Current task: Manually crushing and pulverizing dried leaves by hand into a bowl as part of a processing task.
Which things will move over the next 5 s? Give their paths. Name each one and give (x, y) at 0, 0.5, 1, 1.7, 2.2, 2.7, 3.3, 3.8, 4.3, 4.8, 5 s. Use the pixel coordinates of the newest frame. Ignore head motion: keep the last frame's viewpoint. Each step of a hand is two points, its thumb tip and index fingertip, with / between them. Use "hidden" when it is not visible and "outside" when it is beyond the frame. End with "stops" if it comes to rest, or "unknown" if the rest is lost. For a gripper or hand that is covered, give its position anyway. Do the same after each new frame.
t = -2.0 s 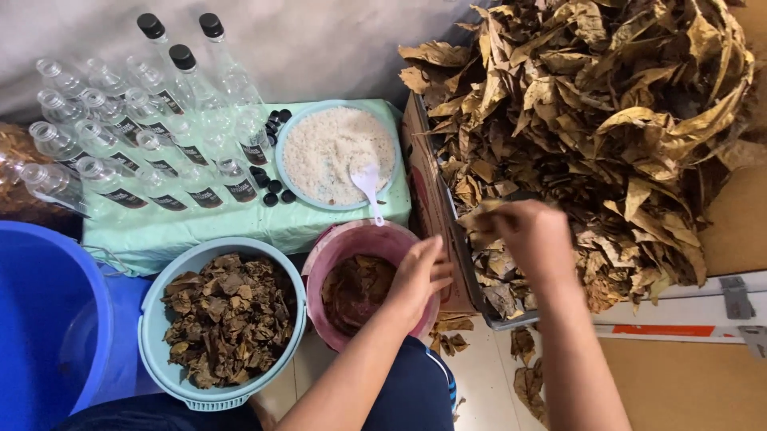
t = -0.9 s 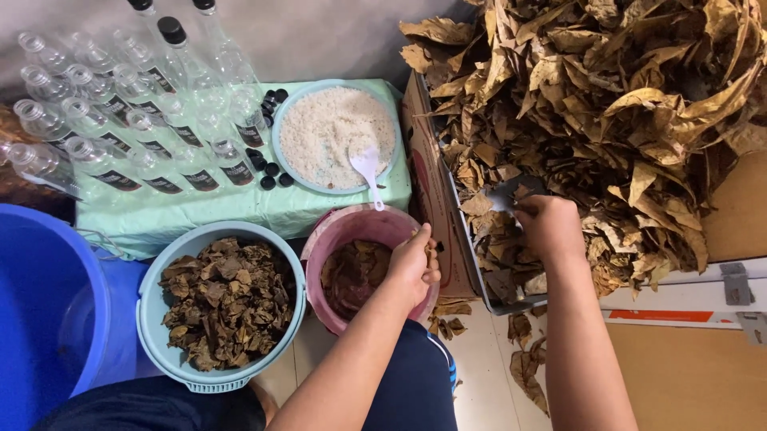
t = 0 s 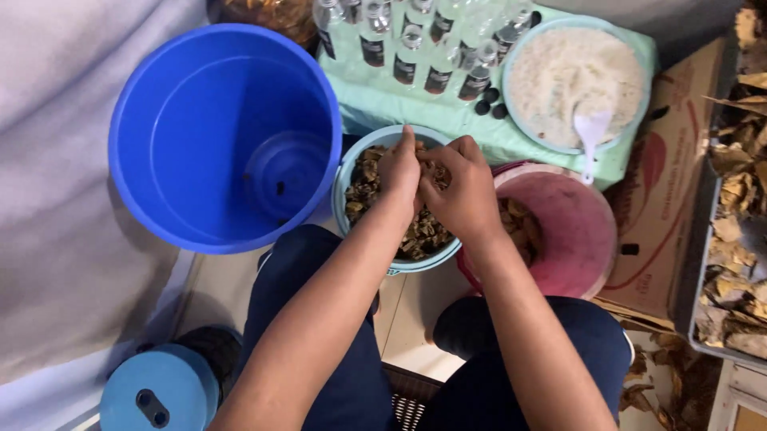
handful of dried leaves: (427, 171) (442, 174) hidden hidden hidden hidden hidden (396, 203) hidden hidden hidden
left hand: (415, 129)/(419, 148) (435, 153)/(432, 138) (460, 149)/(463, 129) (430, 125)/(421, 89) (426, 111)/(426, 94) (424, 126)/(422, 106) (418, 155)/(427, 148) (397, 177)/(396, 181) (497, 227)/(498, 226) (664, 310)/(662, 311) (681, 319)/(683, 324)
right hand: (430, 175)/(421, 159) (451, 162)/(447, 136) (472, 158)/(453, 132) (480, 144)/(477, 112) (451, 141)/(445, 110) (427, 156)/(436, 135) (402, 192)/(415, 160) (385, 225)/(398, 185) (649, 285)/(650, 273) (752, 354)/outside outside

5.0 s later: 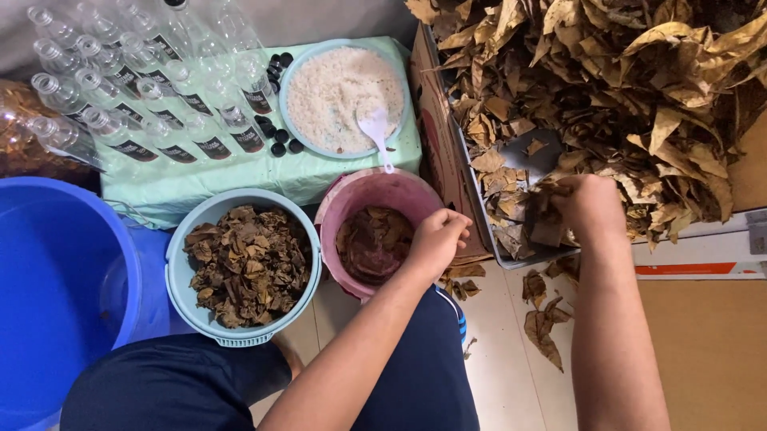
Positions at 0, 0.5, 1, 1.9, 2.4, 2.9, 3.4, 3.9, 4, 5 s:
handful of dried leaves: (546, 201) (575, 173) (453, 208) (232, 227) (229, 230) (199, 242) (191, 234) (194, 239) (187, 236) (203, 221)
left hand: (461, 222)/(469, 224) (464, 219)/(475, 223) (442, 174)/(466, 181) (208, 191)/(243, 206) (230, 204)/(246, 209) (206, 204)/(235, 209) (213, 205)/(228, 213) (181, 209)/(209, 223) (171, 204)/(210, 226) (213, 213)/(212, 196)
right hand: (552, 205)/(557, 188) (576, 177)/(588, 179) (455, 218)/(456, 208) (476, 141)/(482, 118) (496, 118)/(496, 98) (249, 206)/(234, 195) (207, 236)/(199, 228) (214, 234)/(203, 226) (222, 228)/(212, 221) (224, 218)/(224, 212)

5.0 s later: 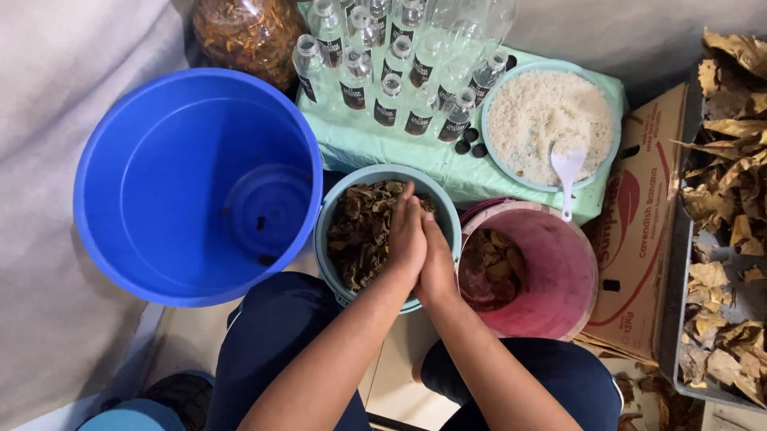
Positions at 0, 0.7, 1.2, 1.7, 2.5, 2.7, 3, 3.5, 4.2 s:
handful of dried leaves: (423, 215) (429, 236) (414, 225) (416, 229) hidden hidden hidden hidden hidden
handful of dried leaves: hidden hidden hidden hidden hidden hidden hidden (736, 237) (745, 337)
left hand: (410, 200)/(408, 180) (408, 200)/(439, 216) (407, 203)/(413, 219) (407, 213)/(426, 230) (396, 239)/(375, 233) (398, 243)/(391, 241) (483, 247)/(485, 250) (626, 283)/(622, 289) outside/(731, 311)
right hand: (430, 217)/(419, 205) (461, 205)/(450, 234) (423, 219)/(428, 195) (421, 217)/(426, 195) (462, 266)/(464, 261) (567, 279)/(566, 275) (704, 290)/(711, 293) (728, 248)/(742, 246) (749, 351)/(761, 345)

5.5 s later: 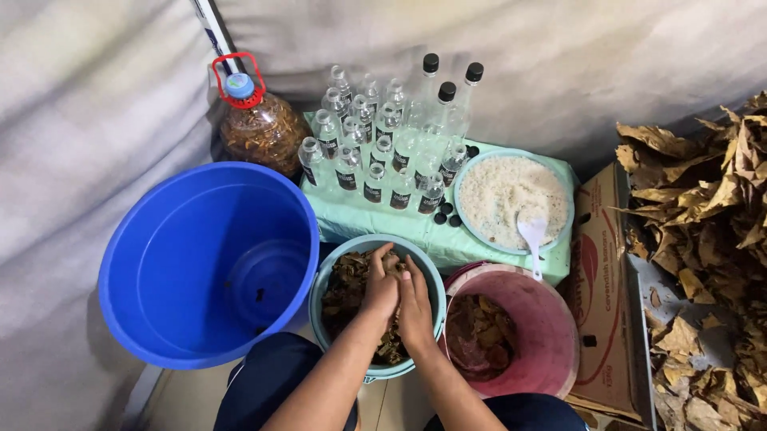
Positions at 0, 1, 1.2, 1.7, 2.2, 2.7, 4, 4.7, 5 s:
handful of dried leaves: (395, 271) (395, 277) (395, 279) (408, 282) (390, 278) hidden hidden hidden hidden
handful of dried leaves: hidden hidden hidden hidden hidden hidden (695, 409) (714, 422) outside
left hand: (398, 276)/(392, 247) (397, 264)/(388, 253) (385, 250)/(374, 243) (399, 255)/(392, 245) (380, 252)/(397, 267) (402, 273)/(411, 273) (512, 318)/(512, 317) (629, 374)/(630, 375) (649, 389)/(655, 396)
right hand: (408, 272)/(407, 257) (401, 266)/(397, 250) (407, 270)/(385, 264) (407, 265)/(400, 272) (407, 263)/(412, 257) (416, 265)/(430, 245) (684, 411)/(713, 404) (703, 425)/(730, 411) outside

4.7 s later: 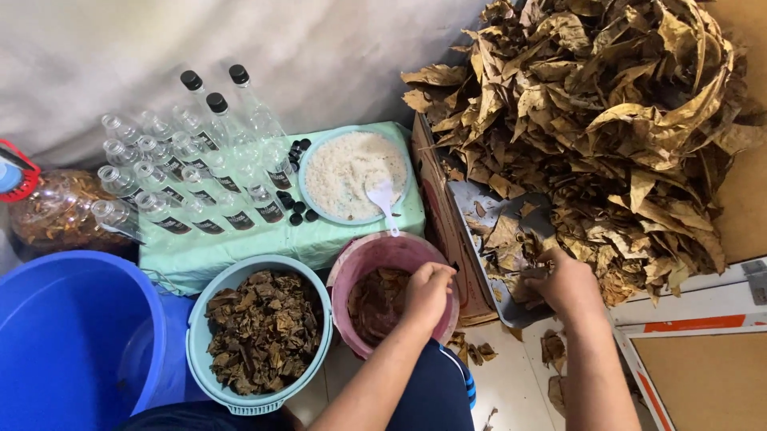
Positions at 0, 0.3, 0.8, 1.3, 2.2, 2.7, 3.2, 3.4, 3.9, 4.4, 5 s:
handful of dried leaves: (532, 278) (543, 280) (392, 292) (263, 290) (215, 302) (241, 290) hidden hidden hidden hidden hidden
left hand: (448, 274)/(455, 274) (461, 278)/(471, 281) (368, 249)/(401, 256) (244, 262)/(263, 263) (176, 275)/(199, 295) (238, 280)/(227, 259) (216, 273)/(217, 256) (220, 276)/(229, 255) (200, 270)/(210, 250) (191, 258)/(198, 241) (185, 261)/(199, 242)
right hand: (525, 284)/(541, 263) (552, 279)/(560, 266) (395, 296)/(401, 275) (249, 291)/(264, 280) (231, 320)/(214, 314) (240, 286)/(243, 268) (249, 288)/(248, 285) (227, 271)/(224, 265) (216, 281)/(212, 269) (223, 294)/(217, 280) (195, 284)/(195, 265)

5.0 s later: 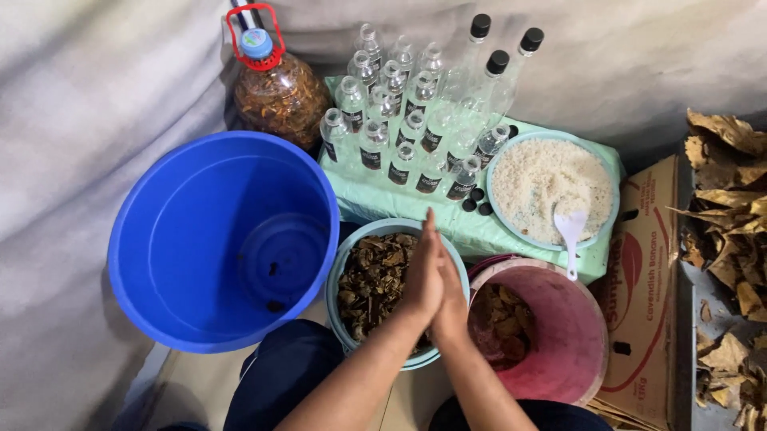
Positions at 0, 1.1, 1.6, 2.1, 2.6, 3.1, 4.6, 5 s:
handful of dried leaves: hidden hidden hidden hidden outside (766, 289) (566, 361) (581, 362)
dried leaf pieces: hidden hidden hidden hidden hidden hidden (718, 340) (697, 352)
left hand: (431, 231)/(431, 210) (468, 271)/(471, 247) (423, 288)/(416, 300) (476, 313)/(465, 331) (587, 345)/(576, 350) (621, 355)/(610, 361) (574, 304)/(573, 340) (589, 313)/(611, 338)
right hand: (430, 261)/(423, 234) (451, 254)/(452, 233) (435, 279)/(436, 287) (607, 315)/(612, 305) (751, 299)/outside (766, 291)/outside (732, 336)/(745, 334) (716, 362)/(732, 352)

